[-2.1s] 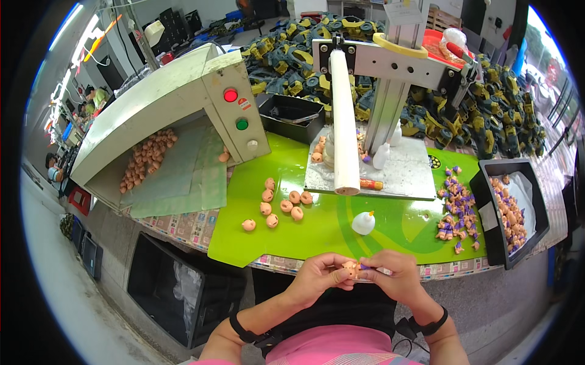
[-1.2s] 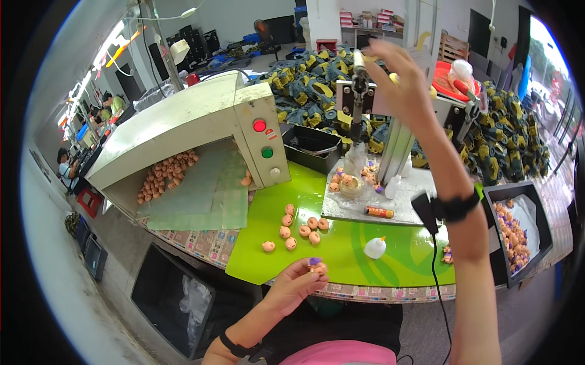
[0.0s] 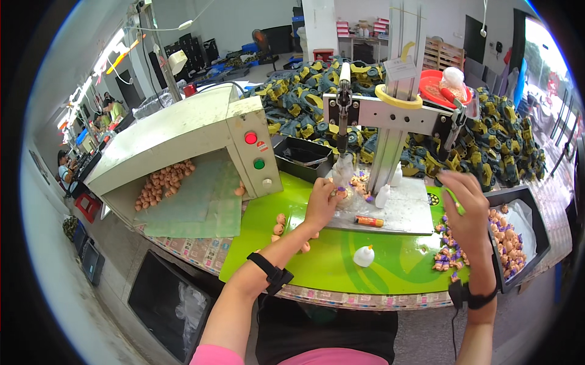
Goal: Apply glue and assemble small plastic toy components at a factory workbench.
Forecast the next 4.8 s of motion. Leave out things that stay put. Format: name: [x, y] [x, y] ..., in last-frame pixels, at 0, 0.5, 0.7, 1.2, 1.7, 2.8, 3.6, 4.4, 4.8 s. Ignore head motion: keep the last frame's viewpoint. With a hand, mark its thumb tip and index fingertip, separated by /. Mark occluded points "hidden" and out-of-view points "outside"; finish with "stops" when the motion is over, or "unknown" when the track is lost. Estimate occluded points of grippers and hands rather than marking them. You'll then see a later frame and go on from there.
white glue bottle with yellow nozzle: [364, 256] [364, 256] [364, 256] [364, 256] [364, 256] [368, 263] [369, 280] [379, 274] [365, 257]
white press lever handle: [345, 75] [364, 61] [350, 157] [351, 168] stops
peach toy head: hidden hidden hidden hidden hidden [317, 265] [335, 270] [334, 270] [320, 271]
peach toy head: hidden hidden hidden hidden hidden [310, 280] [328, 282] [323, 283] [321, 283]
peach toy head: hidden hidden hidden hidden hidden [313, 291] [328, 292] [327, 292] [316, 293]
peach toy head: hidden hidden hidden hidden hidden [303, 292] [321, 290] [311, 292] [305, 292]
left hand: [345, 195]/[338, 192] [344, 196]/[337, 190] [324, 209]/[321, 193] [293, 251]/[280, 214] [284, 230]/[284, 219] [306, 263]/[321, 265] [325, 269]/[338, 268] [326, 272]/[335, 267] [314, 276]/[320, 267]
right hand: [447, 194]/[446, 178] [321, 60]/[336, 36] [318, 219]/[303, 194] [371, 283]/[374, 257] [378, 293]/[378, 280] [362, 269]/[368, 256] [357, 290]/[373, 274] [370, 280]/[384, 268] [368, 270]/[377, 251]

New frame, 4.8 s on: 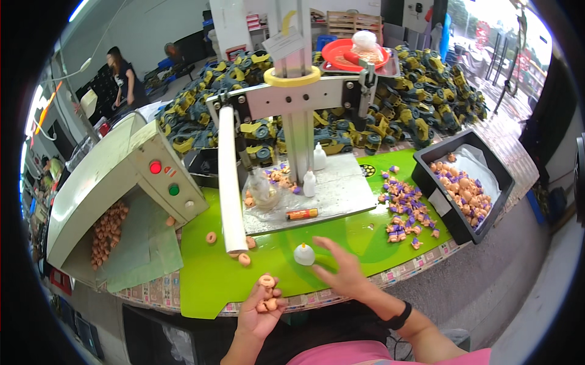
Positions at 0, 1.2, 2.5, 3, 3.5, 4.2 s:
white press lever handle: [229, 181] [229, 181] [232, 26] [241, 66] [241, 66] [236, 53]
peach toy head: [267, 281] [302, 292] [268, 286] [234, 249] [263, 191] [266, 193]
peach toy head: [271, 304] [293, 317] [265, 314] [230, 278] hidden hidden
purple toy body: hidden [310, 287] [263, 276] [225, 241] [246, 216] [270, 189]
left hand: [262, 289]/[266, 277] [292, 297]/[304, 290] [264, 287]/[271, 285] [226, 250]/[235, 249] [268, 190]/[266, 190] [273, 193]/[266, 191]
right hand: [315, 266]/[317, 244] [315, 296]/[305, 291] [203, 71]/[192, 49] [276, 203]/[266, 193] [467, 181]/[466, 172] [216, 70]/[244, 44]

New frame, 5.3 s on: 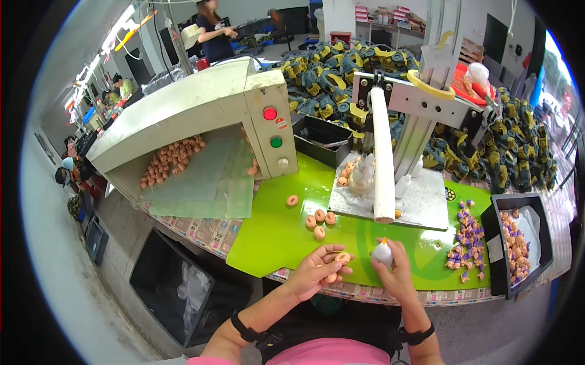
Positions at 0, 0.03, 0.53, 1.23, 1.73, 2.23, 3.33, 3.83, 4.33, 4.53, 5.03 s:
white glue bottle with yellow nozzle: [382, 253] [383, 255] [386, 274] [382, 274] [386, 276] [376, 249] stops
white press lever handle: [383, 153] [383, 153] [383, 153] [383, 153] [383, 153] [383, 153] [383, 153] [383, 153] [383, 153] [383, 153] [382, 69]
peach toy head: [343, 258] [342, 258] [344, 263] [343, 265] [343, 265] [338, 264] [354, 277] [361, 285] [361, 290] [357, 289] [337, 276]
peach toy head: [331, 276] [331, 277] hidden hidden hidden [327, 282] [341, 292] hidden hidden hidden hidden
peach toy head: hidden hidden hidden hidden hidden hidden hidden hidden [337, 289] [332, 289] [313, 280]
purple toy body: hidden hidden hidden hidden hidden hidden [414, 260] [374, 287] [370, 290] [366, 290] [347, 270]
right hand: [372, 261]/[380, 242] [373, 265]/[382, 244] [371, 283]/[388, 269] [370, 282]/[384, 268] [373, 282]/[387, 271] [372, 257]/[383, 243] [417, 267]/[416, 263] [377, 292]/[377, 282] [375, 295]/[377, 292] [373, 297]/[373, 292] [367, 131]/[361, 105]

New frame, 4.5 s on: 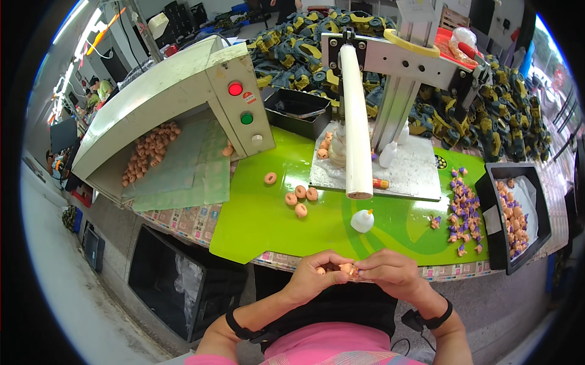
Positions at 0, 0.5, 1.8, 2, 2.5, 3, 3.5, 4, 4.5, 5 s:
white glue bottle with yellow nozzle: [363, 221] [363, 221] [363, 221] [363, 221] [363, 221] [363, 221] [363, 221] [363, 221] [362, 221] [384, 254]
white press lever handle: [356, 121] [347, 19] [347, 16] [347, 16] [347, 16] [347, 16] outside [352, 118] stops
peach toy head: [346, 270] [323, 257] [297, 207] [316, 178] [337, 151] [341, 152] hidden hidden hidden hidden
peach toy head: hidden hidden hidden hidden hidden hidden hidden hidden [320, 239] [332, 244]
peach toy head: [320, 271] [298, 263] hidden hidden hidden hidden hidden hidden hidden hidden
purple toy body: [356, 271] [334, 250] [293, 196] [313, 169] [342, 150] hidden hidden hidden hidden hidden
left hand: [346, 275]/[348, 263] [323, 262]/[324, 247] [297, 212]/[298, 200] [321, 181]/[319, 175] [342, 156]/[335, 149] [346, 156]/[342, 147] [343, 157]/[341, 146] [306, 193]/[302, 183] [310, 237]/[321, 228] [325, 245]/[330, 234]
right hand: [364, 278]/[363, 273] [332, 89]/[320, 58] [509, 217]/[514, 209] [512, 214]/[513, 210] [475, 242]/[478, 227] [376, 63]/[374, 44] outside [333, 199]/[335, 129] [354, 234]/[363, 210] [369, 262]/[388, 244]

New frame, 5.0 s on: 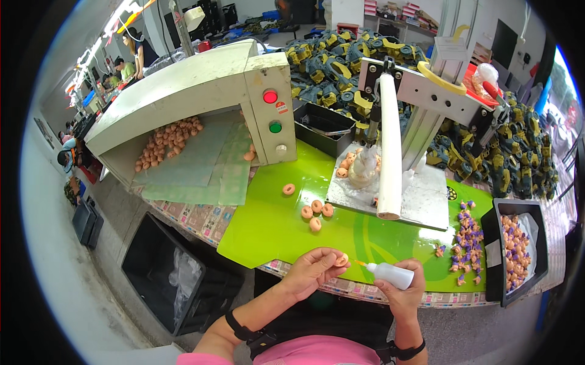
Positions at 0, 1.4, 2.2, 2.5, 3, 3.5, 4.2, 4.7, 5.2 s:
white glue bottle with yellow nozzle: [391, 275] [380, 280] [373, 244] stops
white press lever handle: [391, 146] [391, 146] [391, 146] [391, 146] [391, 146] [391, 146] [413, 18] [385, 43] [385, 43]
peach toy head: hidden hidden hidden hidden hidden hidden hidden [358, 171] [419, 205]
peach toy head: [341, 260] [338, 257] [332, 257] [341, 267] [360, 278] [359, 282] [333, 264] [281, 243] [310, 201]
purple toy body: hidden hidden hidden hidden hidden hidden hidden [362, 170] [419, 198]
purple toy body: [440, 250] [440, 250] [440, 250] [430, 254] [374, 279] [371, 283] [338, 255] [277, 234] [308, 191]
left hand: [334, 261]/[340, 251] [337, 259]/[339, 251] [330, 260]/[333, 250] [335, 267]/[340, 257] [356, 281]/[363, 269] [355, 284]/[362, 275] [326, 265]/[336, 258] [280, 245]/[286, 235] [312, 201]/[317, 197]
right hand: [375, 281]/[395, 266] [366, 285]/[385, 272] [434, 253]/[441, 239] [430, 258]/[431, 248] [372, 286]/[376, 273] [369, 289]/[374, 279] [375, 73]/[369, 52] [379, 178]/[382, 167] [413, 208]/[414, 200]

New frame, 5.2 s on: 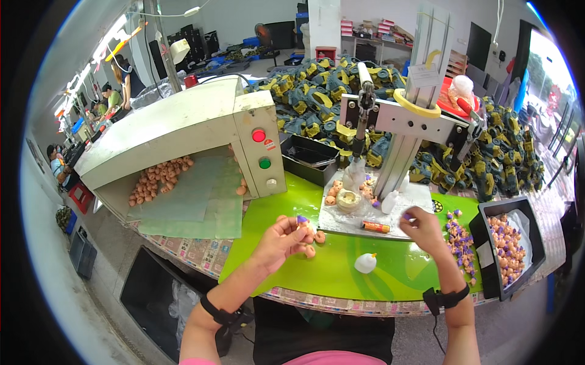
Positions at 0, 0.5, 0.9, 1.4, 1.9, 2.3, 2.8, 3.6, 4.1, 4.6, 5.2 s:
white glue bottle with yellow nozzle: [366, 263] [366, 263] [366, 263] [366, 263] [366, 263] [370, 273] [380, 289] [379, 290] [378, 269] [368, 264] [368, 264]
white press lever handle: [364, 74] [364, 74] [364, 74] [372, 160] [377, 177] stops
peach toy head: [408, 222] [423, 246] stops
peach toy head: [304, 229] [348, 195] [346, 197] hidden hidden hidden hidden hidden hidden hidden hidden
peach toy head: hidden hidden hidden hidden [318, 263] [325, 278] [334, 279] [337, 279] [336, 279] [327, 280] [336, 288]
purple toy body: [407, 215] [423, 238] stops
purple toy body: [302, 220] [331, 203] [349, 193] hidden hidden hidden hidden hidden hidden hidden hidden
left hand: [307, 229]/[311, 225] [352, 195]/[347, 194] [351, 200]/[345, 196] [349, 203]/[343, 195] [315, 258]/[324, 255] [315, 272]/[331, 270] [326, 278]/[338, 272] [328, 278]/[338, 273] [329, 279]/[338, 273] [318, 277]/[326, 273] [329, 285]/[336, 281]
right hand: [402, 225]/[403, 218] [425, 240]/[430, 234] [394, 162]/[399, 140] [346, 182]/[354, 164] [379, 264]/[396, 238] [362, 278]/[369, 260] [364, 298]/[382, 284] [364, 298]/[381, 282] [370, 275]/[380, 264] [437, 262]/[443, 254] [413, 280]/[416, 269]

